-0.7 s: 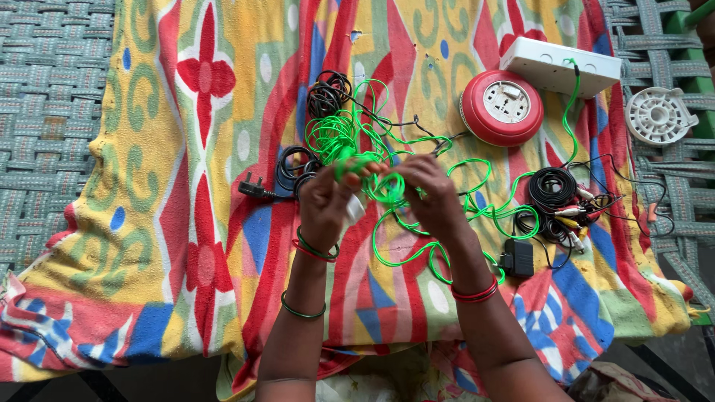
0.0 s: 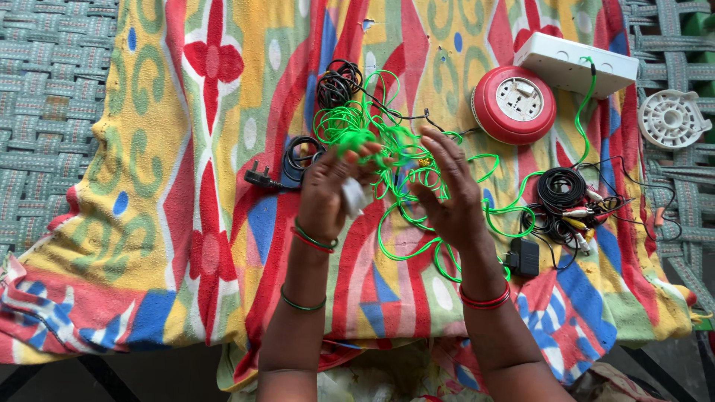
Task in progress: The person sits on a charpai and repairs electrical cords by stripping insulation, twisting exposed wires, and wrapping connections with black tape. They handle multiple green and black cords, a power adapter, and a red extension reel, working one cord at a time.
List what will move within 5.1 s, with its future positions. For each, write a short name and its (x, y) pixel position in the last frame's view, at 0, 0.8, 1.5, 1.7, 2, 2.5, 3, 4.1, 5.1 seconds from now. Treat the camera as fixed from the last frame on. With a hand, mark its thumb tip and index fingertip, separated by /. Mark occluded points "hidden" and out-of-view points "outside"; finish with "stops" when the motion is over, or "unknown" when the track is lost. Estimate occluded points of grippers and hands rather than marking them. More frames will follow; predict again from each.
green cord with white plug: (360, 143) (405, 178) (358, 161) (361, 154) (395, 178) (362, 158) (395, 178) (403, 182) (379, 162)
left hand: (347, 155)/(362, 148) (392, 185)/(413, 196) (321, 154)/(333, 159) (369, 160)/(372, 163) (393, 184)/(387, 199) (337, 154)/(346, 154) (389, 181)/(390, 191) (400, 192)/(395, 209) (394, 178)/(382, 175)
right hand: (409, 183)/(424, 144) (413, 184)/(409, 167) (385, 190)/(388, 182) (380, 203)/(378, 193) (408, 181)/(409, 171) (380, 195)/(386, 191) (404, 177)/(409, 170) (415, 176)/(414, 171) (398, 188)/(395, 182)

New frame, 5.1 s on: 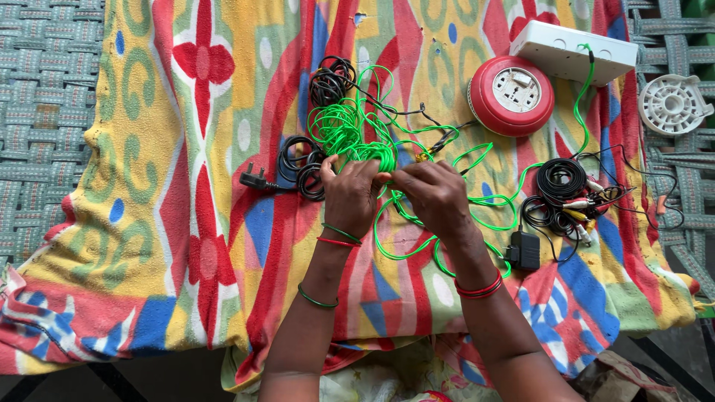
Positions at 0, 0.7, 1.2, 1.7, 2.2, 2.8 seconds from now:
left hand: (390, 173)/(378, 170) (374, 165)/(381, 161) (394, 174)/(387, 170) (368, 174)/(386, 167) (386, 168)/(371, 165) (366, 176)/(388, 172)
right hand: (394, 182)/(391, 177) (399, 177)/(388, 155) (396, 180)/(398, 176) (405, 165)/(401, 149) (396, 178)/(389, 168) (404, 163)/(398, 147)

